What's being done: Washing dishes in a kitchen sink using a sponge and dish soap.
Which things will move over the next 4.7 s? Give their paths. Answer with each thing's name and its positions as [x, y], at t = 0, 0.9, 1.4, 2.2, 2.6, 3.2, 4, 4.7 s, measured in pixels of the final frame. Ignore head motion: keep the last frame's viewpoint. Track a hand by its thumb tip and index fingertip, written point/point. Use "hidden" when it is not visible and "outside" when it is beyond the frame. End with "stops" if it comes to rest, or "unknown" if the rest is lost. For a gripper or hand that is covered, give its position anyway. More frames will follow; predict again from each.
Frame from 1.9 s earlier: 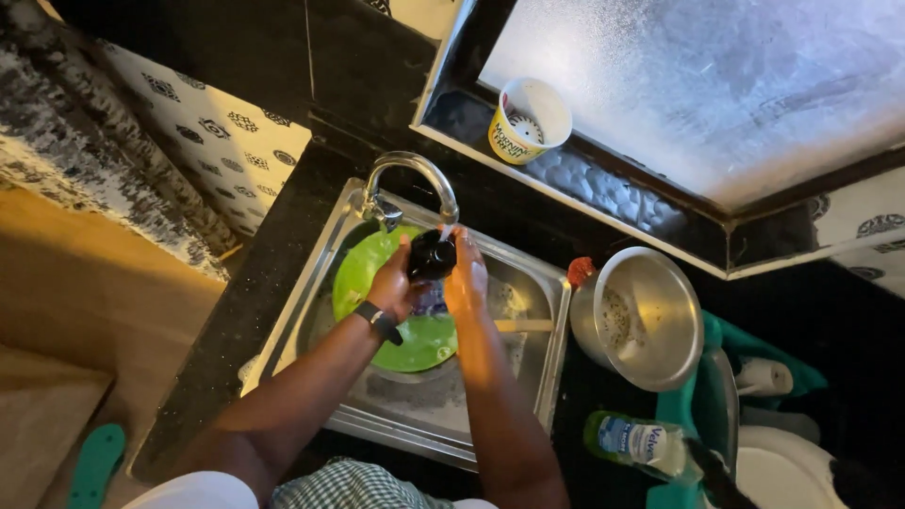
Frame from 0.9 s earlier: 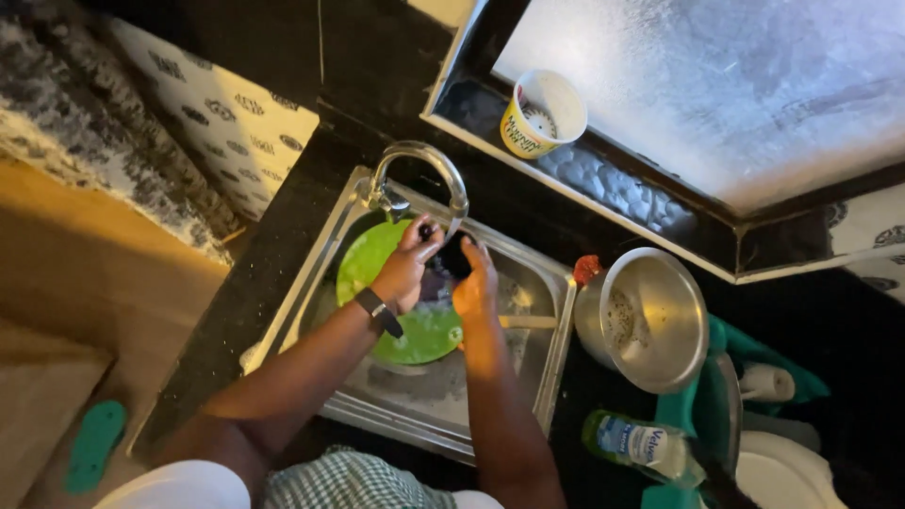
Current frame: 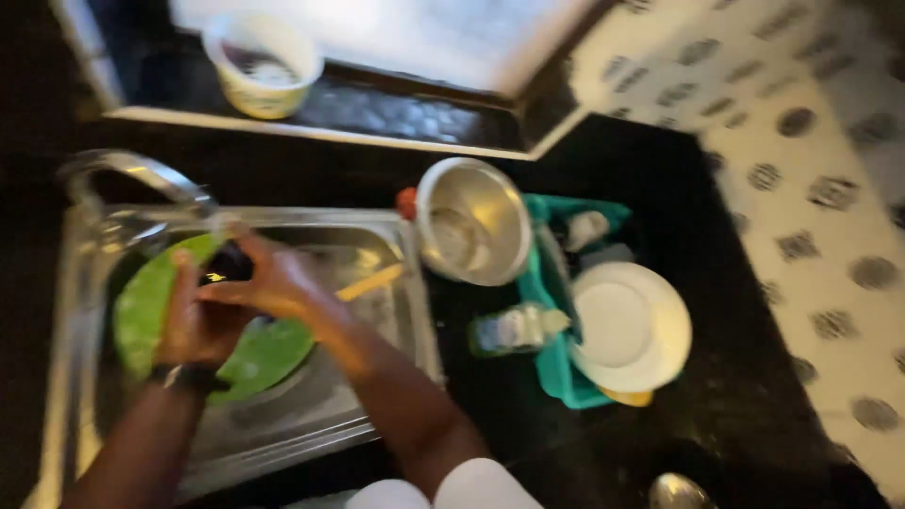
small black cup: [226, 266] [644, 220] [560, 248] [560, 251] [560, 252] [560, 252] hidden hidden
purple sponge: [247, 301] [247, 301] [247, 301] [247, 301] [224, 290] [245, 346] [265, 399] [274, 401]
dish soap bottle: [515, 331] [515, 331] [515, 331] [515, 331] [515, 331] [502, 336] [382, 384] [427, 359]
right hand: [201, 297]/[225, 230] [634, 217]/[631, 193] [550, 223]/[549, 224] [608, 221]/[620, 212] [581, 367]/[589, 361] [472, 354]/[502, 336] [407, 396]/[396, 368] [418, 386]/[436, 356]

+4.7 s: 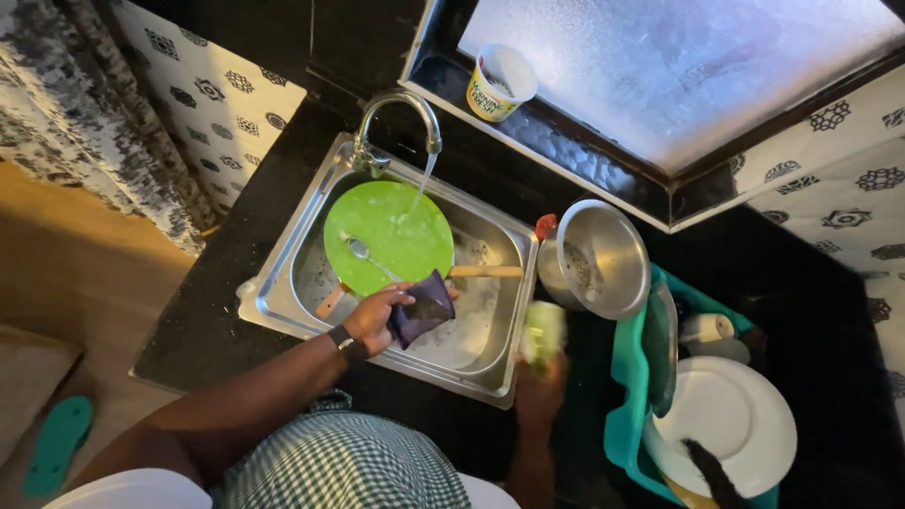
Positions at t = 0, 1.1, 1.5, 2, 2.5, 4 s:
purple sponge: [421, 308] [434, 321] [482, 347] [471, 277] [419, 304] [421, 279]
dish soap bottle: [542, 336] [609, 379] stops
small metal spoon: [369, 257] [369, 257] [385, 268] [431, 295] [439, 285] hidden
left hand: [412, 300]/[417, 285] [420, 298]/[422, 299] [365, 252]/[361, 250] [418, 268]/[422, 262] [434, 279]/[439, 274] [437, 317]/[438, 319]
right hand: [523, 357]/[546, 343] [441, 336]/[444, 315] [487, 360]/[495, 344] [484, 295]/[481, 291] [428, 294]/[428, 283] [436, 271]/[434, 273]

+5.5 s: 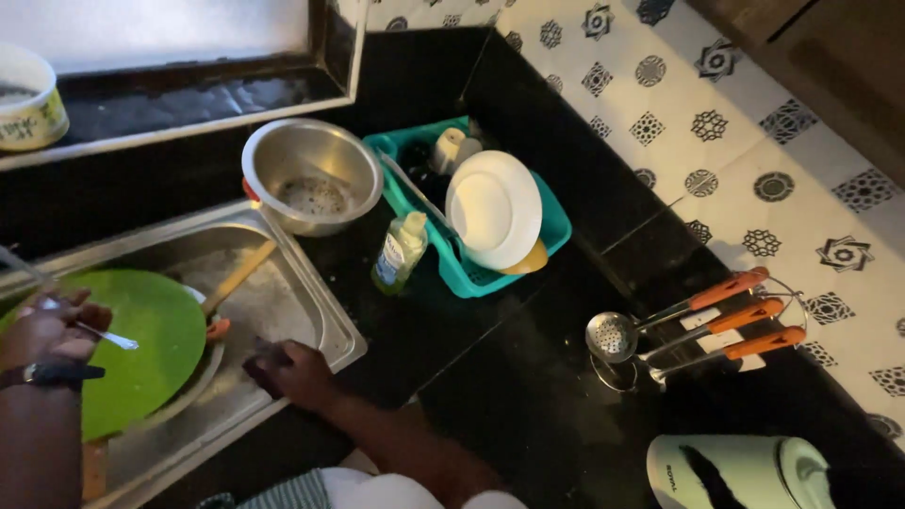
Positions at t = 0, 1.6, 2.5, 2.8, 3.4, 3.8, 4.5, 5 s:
purple sponge: [267, 366] hidden [312, 335] [303, 334] [308, 331] [305, 331] [269, 308] [78, 366]
green plastic plate: [102, 348] [102, 348] [105, 341] [74, 352] outside [36, 382] [117, 318] [124, 324]
left hand: [69, 291]/[60, 283] [467, 281]/[482, 251] [50, 398]/outside outside outside outside [15, 338]/outside [22, 361]/[61, 362]
right hand: [257, 362]/[267, 359] [180, 239]/[175, 211] [319, 326]/[299, 311] [315, 317]/[289, 312] [321, 313]/[294, 312] [320, 311]/[294, 310] [278, 301]/[268, 288] [91, 386]/[75, 367]

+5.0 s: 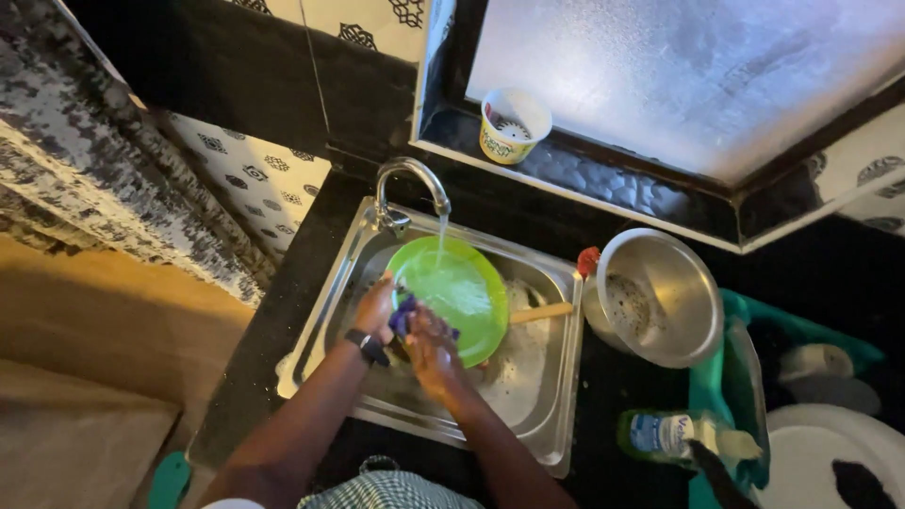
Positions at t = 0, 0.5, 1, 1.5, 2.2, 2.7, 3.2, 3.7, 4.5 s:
purple sponge: [413, 317] [385, 305] [403, 266] [305, 343] [297, 307] [329, 394] [370, 339] [342, 333] [342, 275]
green plastic plate: [445, 301] [392, 294] [375, 286] [322, 334] [292, 362] [267, 359] [263, 354] [259, 348] [250, 346]
left hand: [395, 288]/[404, 299] [351, 303]/[360, 295] [342, 309]/[343, 301] [271, 332]/[280, 319] [257, 355]/[271, 335] [279, 340]/[278, 331] [289, 347]/[287, 342] [284, 348]/[283, 343] [283, 349]/[276, 333]
right hand: [408, 336]/[411, 314] [411, 318]/[403, 295] [393, 295]/[399, 269] [318, 360]/[310, 360] [283, 316]/[284, 315] [327, 415]/[322, 386] [353, 369]/[365, 331] [363, 341]/[365, 315] [332, 312]/[334, 275]

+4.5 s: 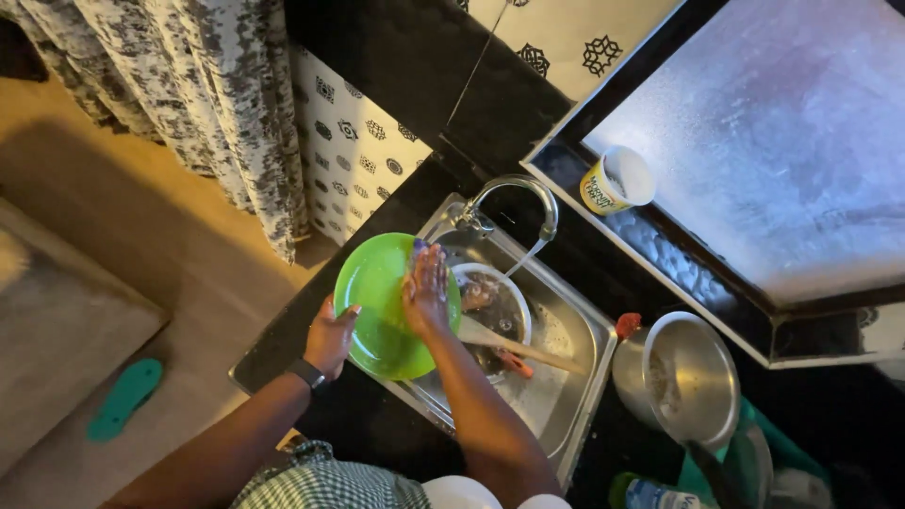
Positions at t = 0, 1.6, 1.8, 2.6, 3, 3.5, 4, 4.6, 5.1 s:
purple sponge: [423, 257] [427, 290] [373, 275] [445, 329] [434, 336] [444, 312] [416, 312] [412, 294] [394, 286]
left hand: [356, 308]/[350, 291] [342, 307]/[347, 305] [342, 294]/[349, 296] [348, 298]/[356, 299] [348, 296]/[352, 297] [349, 293]/[354, 300] [353, 303]/[351, 300] stops
right hand: [402, 288]/[416, 255] [410, 306]/[421, 280] [366, 307]/[375, 271] [434, 342]/[440, 337] [419, 348]/[416, 352] [422, 323]/[431, 332] [412, 324]/[409, 320] [401, 303]/[407, 310] [400, 298]/[385, 287]

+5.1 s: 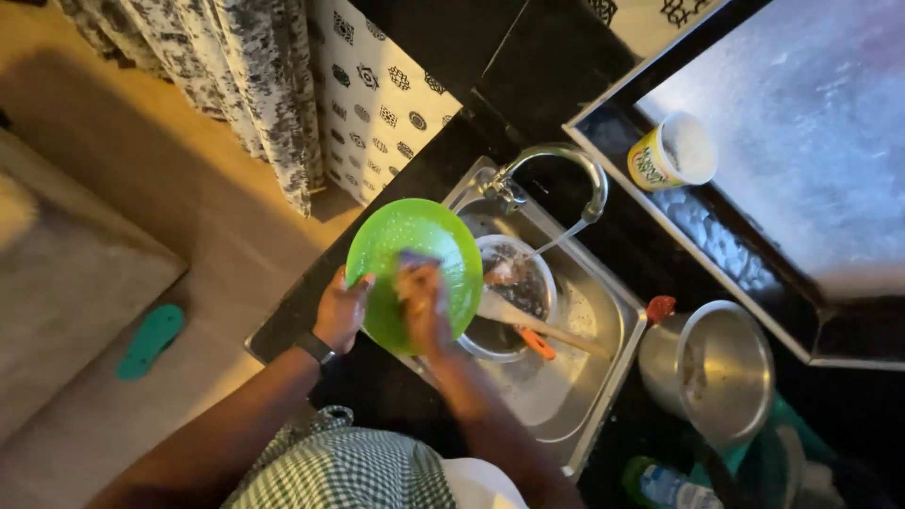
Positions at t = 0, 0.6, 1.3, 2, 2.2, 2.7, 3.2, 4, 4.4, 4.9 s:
purple sponge: [416, 266] [382, 250] [462, 278] [445, 257] [439, 228] [455, 296] [371, 271] [461, 275] [407, 219] [429, 323]
left hand: [367, 274]/[366, 264] [352, 273]/[358, 268] [367, 275]/[363, 266] [365, 275]/[362, 270] [357, 291]/[363, 279] [347, 273]/[363, 273] [349, 259]/[367, 260] [369, 285]/[367, 277] [362, 271]/[360, 267] [367, 271]/[365, 266]
right hand: [422, 282]/[405, 265] [378, 263]/[373, 248] [451, 279]/[451, 282] [435, 263]/[434, 257] [417, 251]/[422, 226] [433, 311]/[437, 304] [363, 309]/[359, 295] [442, 285]/[440, 285] [393, 241]/[387, 221] [422, 336]/[418, 313]

